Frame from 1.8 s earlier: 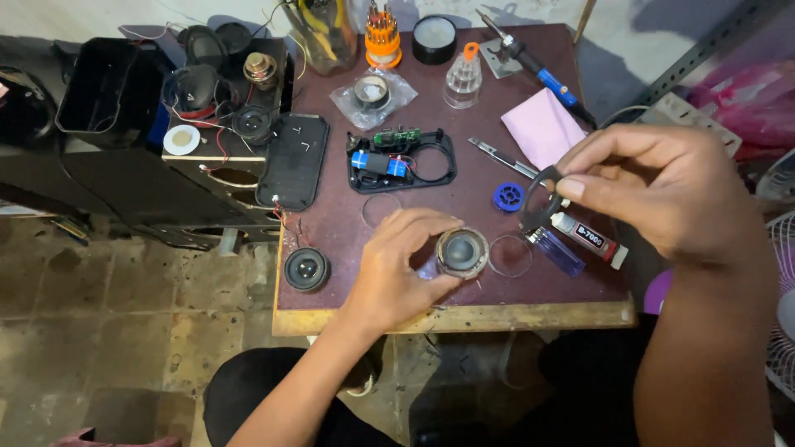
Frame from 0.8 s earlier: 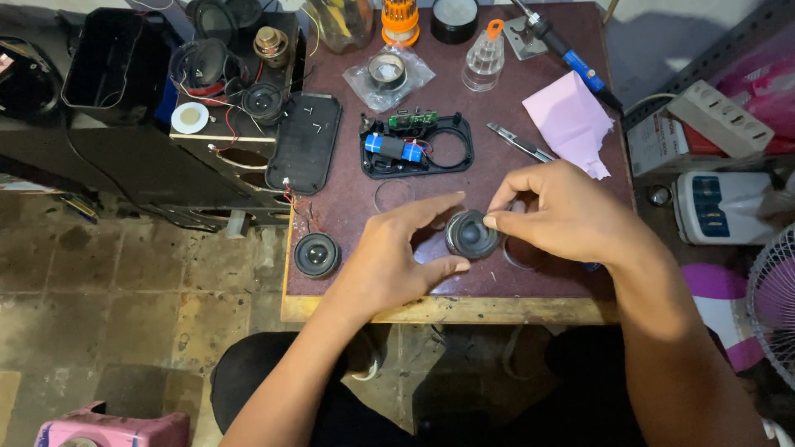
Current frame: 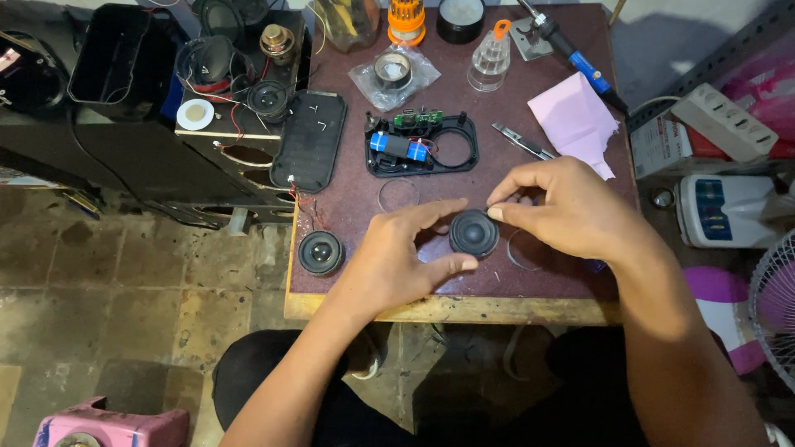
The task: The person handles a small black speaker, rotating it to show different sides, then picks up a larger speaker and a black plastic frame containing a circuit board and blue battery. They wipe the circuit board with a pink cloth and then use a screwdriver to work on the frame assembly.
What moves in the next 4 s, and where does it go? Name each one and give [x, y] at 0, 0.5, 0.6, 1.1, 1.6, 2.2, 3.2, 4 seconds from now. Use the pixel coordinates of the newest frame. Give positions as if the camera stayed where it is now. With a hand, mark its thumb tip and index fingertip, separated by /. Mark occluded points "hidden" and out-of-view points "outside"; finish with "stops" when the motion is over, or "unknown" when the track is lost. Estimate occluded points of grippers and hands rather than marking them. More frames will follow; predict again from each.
left hand: [470, 266]/[467, 202] [464, 249]/[466, 207] [465, 250]/[467, 208] [465, 250]/[465, 207] [466, 255]/[467, 210] [464, 252]/[463, 213] [467, 271]/[461, 197] [477, 242]/[458, 216]
right hand: [501, 212]/[490, 207] [505, 226]/[492, 217] [506, 228]/[493, 218] [505, 228]/[494, 218] [511, 236]/[501, 220] [489, 261]/[474, 208] [497, 265]/[485, 204] [485, 254]/[478, 191]

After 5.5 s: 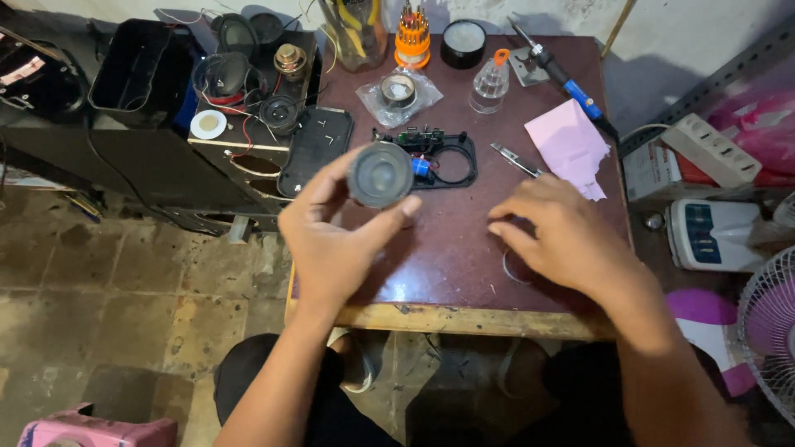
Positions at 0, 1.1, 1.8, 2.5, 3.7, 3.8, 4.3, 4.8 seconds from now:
small round speaker driver without wires: [380, 175] [430, 200] [455, 209] [464, 215] [471, 222] [471, 223] [468, 224] [474, 216]
thin clear ring: hidden [494, 169] [453, 208] [462, 215] [468, 222] [468, 223] [467, 224] [475, 215]
left hand: [415, 202]/[375, 152] [449, 226]/[423, 176] [456, 239]/[449, 188] [479, 242]/[460, 189] [464, 250]/[463, 192] [467, 248]/[464, 191] [476, 246]/[463, 191] [471, 241]/[465, 185]
right hand: [491, 230]/[492, 220] [514, 199]/[512, 190] [481, 228]/[475, 221] [498, 243]/[496, 181] [480, 255]/[477, 187] [479, 255]/[476, 187] [473, 257]/[474, 188] [477, 250]/[478, 187]

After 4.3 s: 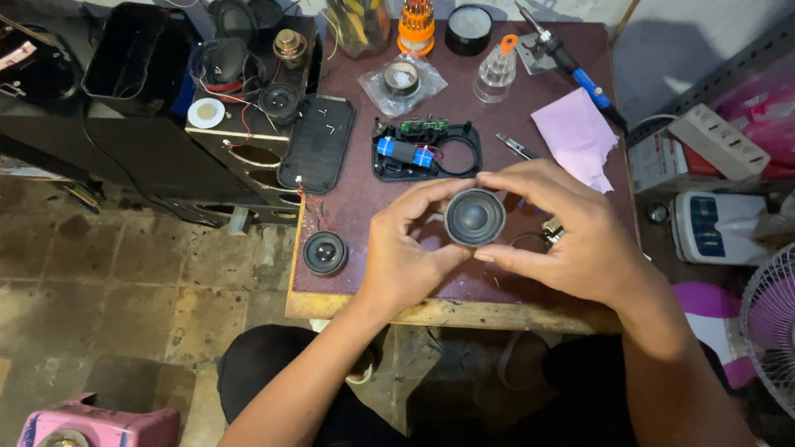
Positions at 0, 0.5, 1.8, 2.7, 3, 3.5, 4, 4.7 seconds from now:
small round speaker driver without wires: [475, 217] [480, 209] [480, 192] [477, 190] [468, 200] [466, 203] [468, 213] [465, 219]
left hand: [482, 239]/[469, 183] [476, 235]/[472, 177] [460, 198]/[466, 162] [473, 210]/[471, 161] [468, 217]/[461, 167] [467, 219]/[460, 170] [466, 233]/[463, 182] [468, 240]/[464, 189]
right hand: [479, 251]/[482, 180] [483, 244]/[485, 179] [510, 192]/[486, 167] [502, 187]/[487, 154] [482, 233]/[483, 173] [481, 228]/[479, 174] [477, 244]/[478, 185] [477, 246]/[477, 189]

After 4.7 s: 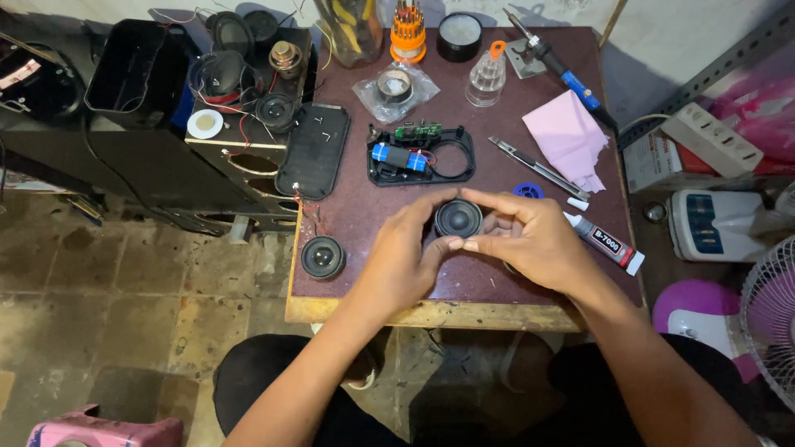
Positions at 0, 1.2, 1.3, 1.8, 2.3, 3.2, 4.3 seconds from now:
left hand: [461, 240]/[456, 190] [446, 227]/[451, 201] [445, 227]/[451, 200] [455, 236]/[451, 199] stops
right hand: [472, 247]/[470, 190] [476, 240]/[471, 194] [476, 240]/[471, 193] [476, 241]/[469, 196] [478, 238]/[469, 195] [473, 238]/[468, 193] [486, 227]/[476, 202]

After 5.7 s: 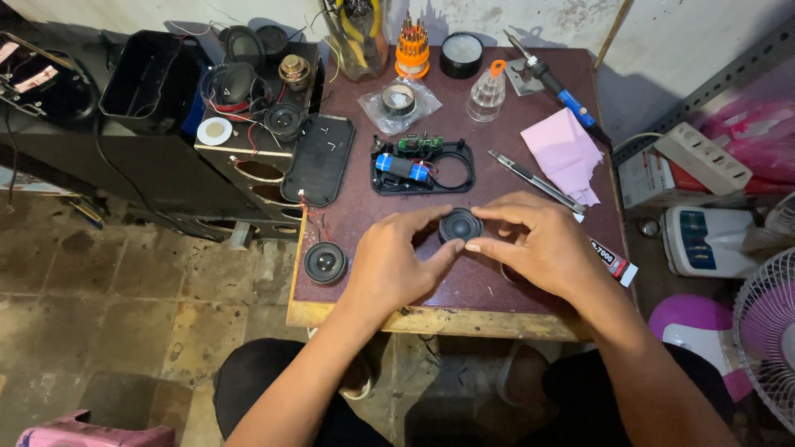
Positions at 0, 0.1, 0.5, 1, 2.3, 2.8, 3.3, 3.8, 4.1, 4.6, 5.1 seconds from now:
left hand: [457, 248]/[451, 210] [457, 247]/[452, 209] [456, 246]/[451, 208] [444, 233]/[452, 209] [454, 243]/[451, 206] stops

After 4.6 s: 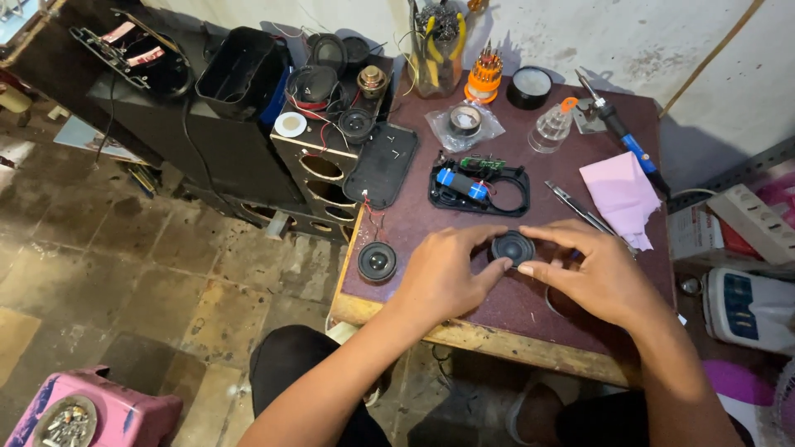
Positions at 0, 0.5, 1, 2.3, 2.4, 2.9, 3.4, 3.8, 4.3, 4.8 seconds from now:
small black speaker driver with red wires: [376, 262] [376, 262] [376, 262] [376, 262] [376, 262] [380, 257] [514, 233] [542, 226] [524, 240] [519, 244]
left hand: [504, 262]/[508, 230] [505, 263]/[505, 231] [506, 263]/[503, 229] [437, 281]/[388, 247] [413, 290]/[371, 250] [390, 268]/[376, 240] [517, 258]/[478, 234] [497, 277]/[480, 249] [482, 253]/[484, 219] [481, 231]/[485, 222]
right hand: [524, 270]/[519, 229] [529, 264]/[525, 223] [523, 273]/[519, 229] [523, 272]/[521, 226] [525, 270]/[527, 222] [546, 247]/[544, 214] [530, 254]/[527, 208] [539, 242]/[547, 196] [523, 258]/[523, 211] [518, 261]/[516, 215]

